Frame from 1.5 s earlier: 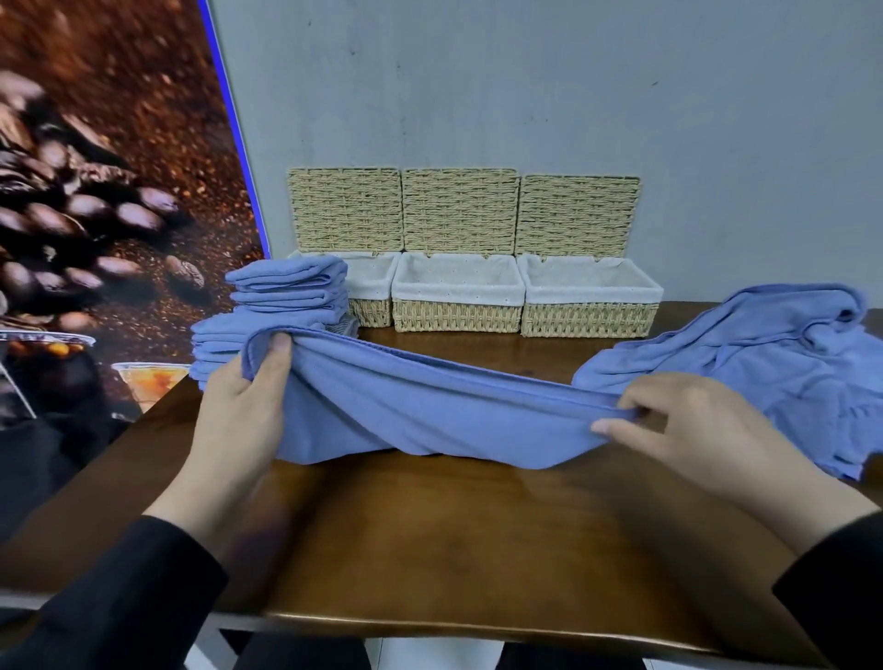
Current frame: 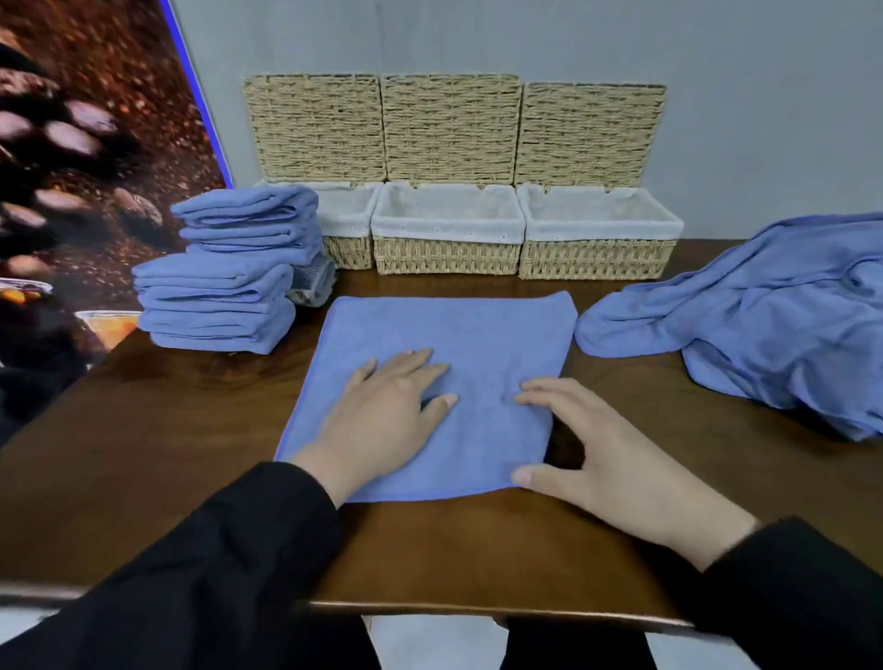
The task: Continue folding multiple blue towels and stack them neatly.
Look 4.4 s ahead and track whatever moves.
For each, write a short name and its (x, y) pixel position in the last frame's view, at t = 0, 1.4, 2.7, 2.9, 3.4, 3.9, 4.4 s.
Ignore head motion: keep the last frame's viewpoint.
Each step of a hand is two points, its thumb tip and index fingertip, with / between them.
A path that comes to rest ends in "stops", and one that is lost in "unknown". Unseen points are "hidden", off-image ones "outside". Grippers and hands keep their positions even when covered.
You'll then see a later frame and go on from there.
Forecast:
blue towel: (441, 387) (463, 396) (440, 384) (449, 386) (448, 429) (441, 404) (441, 381)
left hand: (453, 392)/(446, 354) (452, 407)/(448, 357) (382, 463)/(395, 446) (296, 435)/(314, 428) (276, 383)/(286, 409) (302, 359)/(286, 321) (430, 397)/(429, 366)
right hand: (515, 473)/(509, 402) (614, 449)/(614, 473) (578, 473)/(563, 462) (616, 455)/(593, 449) (618, 380)/(647, 420) (545, 318)/(561, 300) (463, 380)/(464, 383)

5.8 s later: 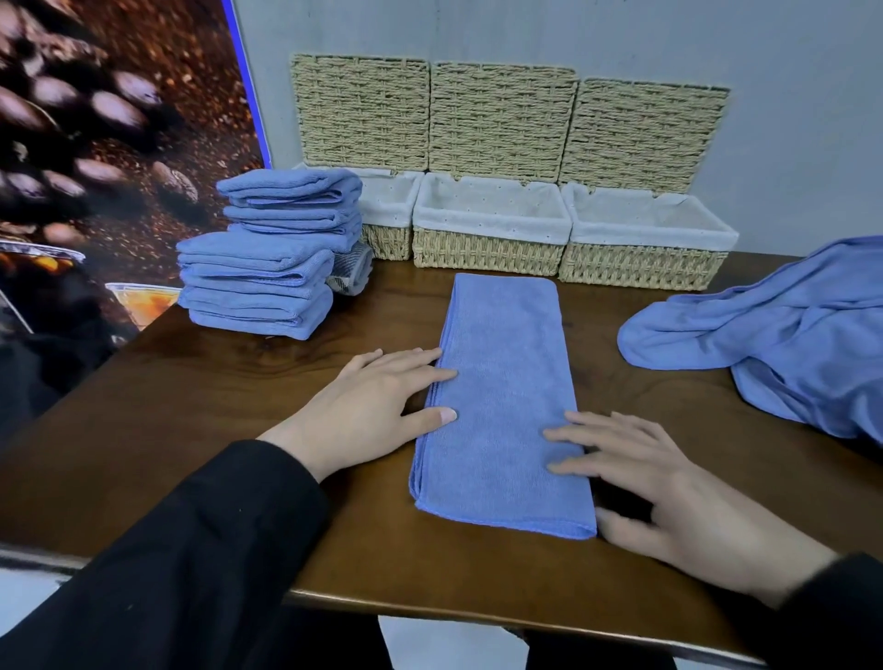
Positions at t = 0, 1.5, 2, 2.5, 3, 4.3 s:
blue towel: (505, 394) (514, 369) (510, 389) (514, 382) (513, 366) (516, 374)
left hand: (453, 412)/(458, 366) (470, 308)/(448, 330) (494, 344)/(500, 318) (489, 364)/(500, 329) (491, 420)/(506, 367) (498, 396)/(501, 332)
right hand: (584, 509)/(548, 468) (548, 305)/(592, 330) (536, 347)/(515, 319) (544, 367)/(524, 333) (555, 391)/(536, 371) (534, 420)/(520, 336)

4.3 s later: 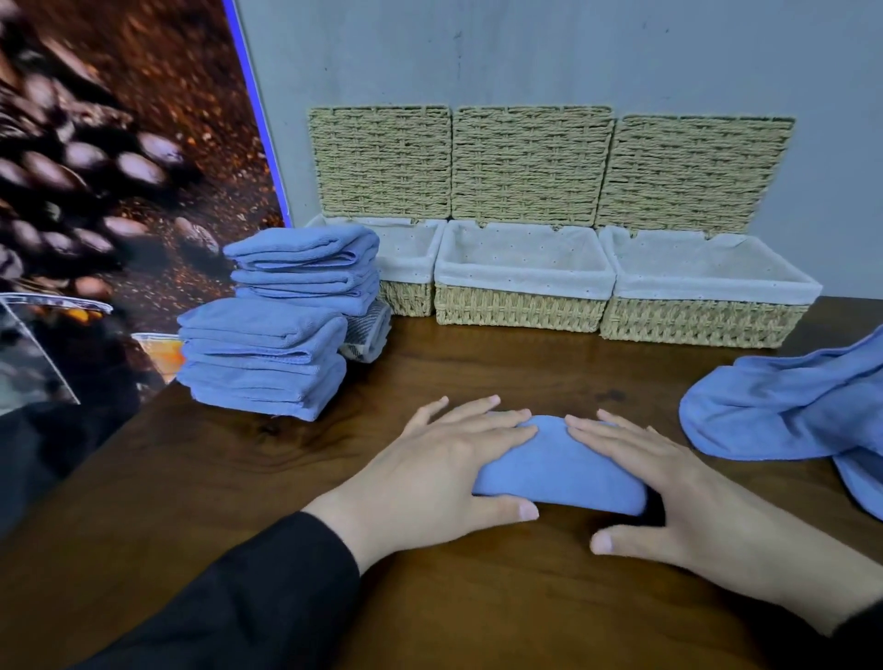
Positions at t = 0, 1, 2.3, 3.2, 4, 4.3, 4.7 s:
blue towel: (559, 467) (475, 365) (271, 284) (231, 286) stops
blue towel: (786, 394) (786, 394) (786, 394) (819, 379) (684, 381) (586, 374) (570, 376)
left hand: (539, 507)/(539, 416) (358, 335)/(335, 289) (286, 301)/(309, 275) (718, 425)/(700, 368) (519, 338)/(552, 342) (459, 340)/(450, 295) (538, 343)/(529, 379)
right hand: (588, 547)/(563, 424) (459, 402)/(495, 316) (328, 335)/(343, 296) (758, 434)/(747, 440) (658, 421)/(660, 390) (615, 375)/(609, 384) (566, 394)/(584, 402)

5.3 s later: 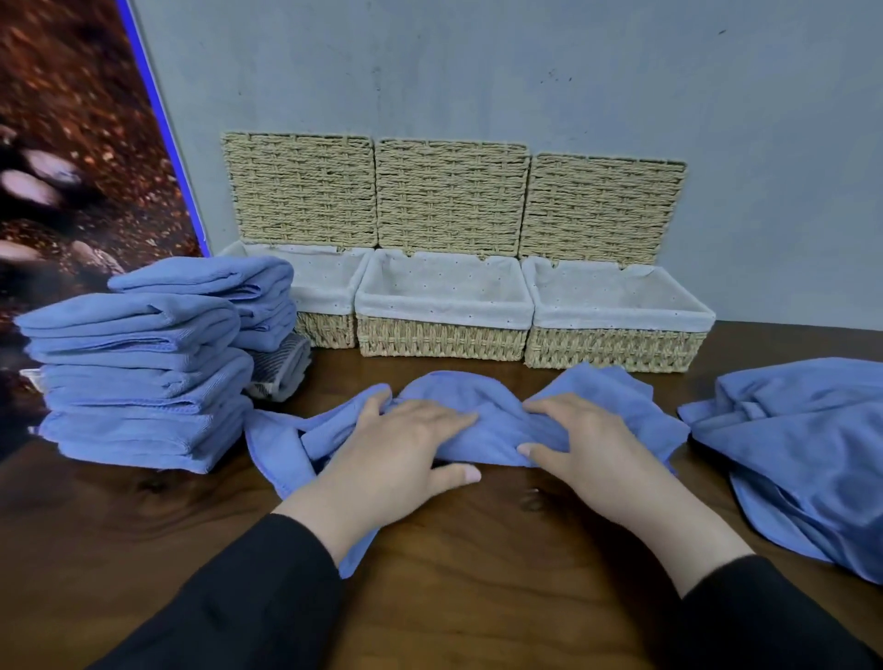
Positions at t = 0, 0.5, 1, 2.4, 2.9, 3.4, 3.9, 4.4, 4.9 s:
blue towel: (476, 414) (455, 405) (424, 413) (518, 521) (545, 571) (486, 423) (480, 458) (470, 438) (437, 454)
left hand: (481, 461)/(477, 414) (415, 373)/(420, 343) (381, 339)/(393, 374) (228, 172)/(238, 208) (248, 184)/(251, 206) (363, 199)/(355, 220) (468, 447)/(463, 426) (393, 380)/(374, 405) (397, 431)/(362, 439)
right hand: (517, 441)/(518, 403) (591, 402)/(570, 405) (530, 437)/(546, 444) (813, 247)/(873, 226) (836, 227)/(801, 289) (655, 241)/(645, 268) (506, 439)/(507, 417) (567, 399)/(575, 408) (478, 446)/(473, 388)

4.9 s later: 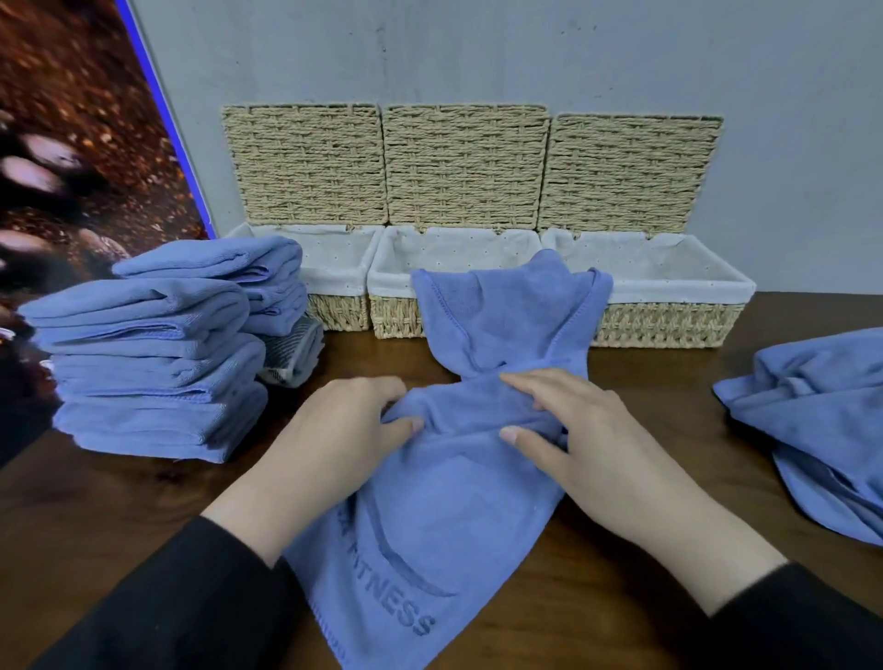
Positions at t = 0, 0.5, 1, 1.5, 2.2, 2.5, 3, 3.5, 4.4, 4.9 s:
blue towel: (466, 442) (494, 414) (502, 406) (525, 410) (543, 483) (524, 551) (581, 151) (532, 547) (515, 505) (525, 441)
left hand: (417, 416)/(381, 424) (453, 426)/(423, 436) (483, 418)/(473, 395) (512, 481)/(500, 464) (342, 493)/(373, 465) (333, 528)/(329, 596) outside outside (439, 385)/(441, 378) (441, 358)/(437, 333)
right hand: (504, 431)/(496, 369) (578, 414)/(584, 402) (541, 429)/(575, 448) (553, 386)/(562, 421) (728, 472)/(698, 515) (685, 577)/(722, 623) unknown

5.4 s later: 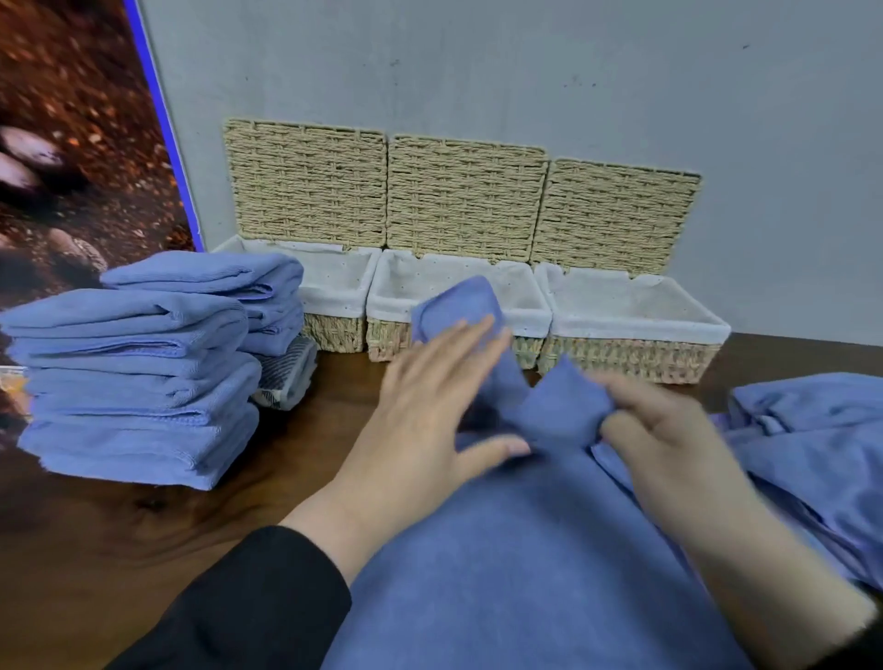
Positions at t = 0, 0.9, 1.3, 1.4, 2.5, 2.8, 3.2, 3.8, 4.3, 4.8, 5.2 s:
blue towel: (531, 504) (523, 490) (533, 489) (547, 497) (536, 608) (509, 611) (512, 609) (516, 628) (502, 668) (500, 656) (575, 590)
left hand: (527, 438)/(510, 341) (384, 385)/(404, 381) (357, 228)/(380, 238) (356, 140)/(366, 183) (310, 487)/(346, 490) outside outside outside outside (362, 625)/outside (138, 319)/(228, 368)
right hand: (599, 425)/(557, 418) (693, 382)/(698, 434) (733, 238)/(706, 251) (805, 154)/(754, 202) (777, 544)/(750, 550) outside outside outside outside (677, 662)/outside outside

